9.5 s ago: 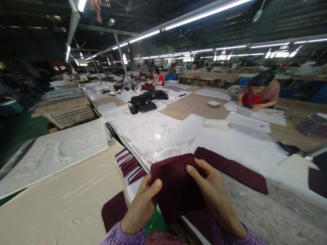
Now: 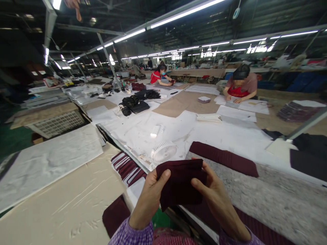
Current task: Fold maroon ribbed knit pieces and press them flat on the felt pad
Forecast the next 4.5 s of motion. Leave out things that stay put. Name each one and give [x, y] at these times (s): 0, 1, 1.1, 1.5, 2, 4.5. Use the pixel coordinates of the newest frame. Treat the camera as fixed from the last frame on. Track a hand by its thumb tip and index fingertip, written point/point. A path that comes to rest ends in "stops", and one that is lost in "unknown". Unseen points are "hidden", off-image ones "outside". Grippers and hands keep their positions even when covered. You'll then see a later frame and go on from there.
small stack of maroon knit pieces: [180, 182] [158, 178] [156, 178] [152, 178] [162, 178] [157, 188]
left hand: [170, 169]/[174, 164] [150, 173]/[157, 166] [149, 172]/[155, 165] [146, 170]/[152, 164] [151, 166]/[154, 160] [141, 170]/[143, 168]
right hand: [191, 176]/[191, 159] [168, 178]/[164, 180] [165, 180]/[160, 182] [160, 183]/[155, 183] [172, 177]/[172, 163] [184, 193]/[201, 197]

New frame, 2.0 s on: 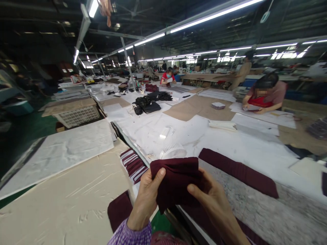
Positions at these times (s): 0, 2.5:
small stack of maroon knit pieces: [177, 181] [170, 191]
left hand: [166, 167]/[168, 162] [156, 170]/[156, 168]
right hand: [188, 183]/[188, 168] [208, 202]/[224, 209]

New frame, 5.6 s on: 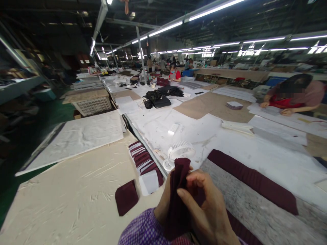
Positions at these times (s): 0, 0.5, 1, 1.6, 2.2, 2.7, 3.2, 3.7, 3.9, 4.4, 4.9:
small stack of maroon knit pieces: [179, 194] [177, 187] [192, 189] [188, 182] [189, 188] [186, 176] [199, 196] [202, 204] [204, 206] [204, 206] [198, 197]

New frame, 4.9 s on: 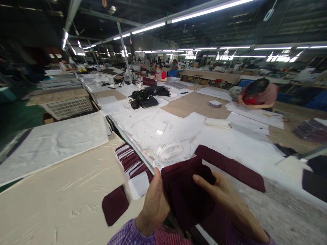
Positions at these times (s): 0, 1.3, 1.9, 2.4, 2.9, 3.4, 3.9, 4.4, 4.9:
small stack of maroon knit pieces: [186, 191] [291, 205] [263, 179] [261, 181] [258, 180] [257, 180] [261, 179] [264, 179] [265, 180]
left hand: [162, 167]/[181, 164] [198, 178]/[188, 170] stops
right hand: [193, 175]/[189, 172] [290, 196]/[292, 202] [255, 170]/[255, 172] [252, 170]/[252, 171] [252, 171]/[251, 170] [252, 170]/[251, 168] [255, 169]/[254, 167] [254, 181]/[255, 179] [255, 183]/[255, 184]

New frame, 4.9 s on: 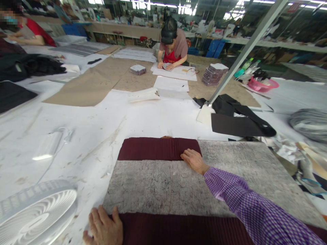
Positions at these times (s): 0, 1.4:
right hand: [182, 157]/[183, 157] [183, 147]/[187, 139]

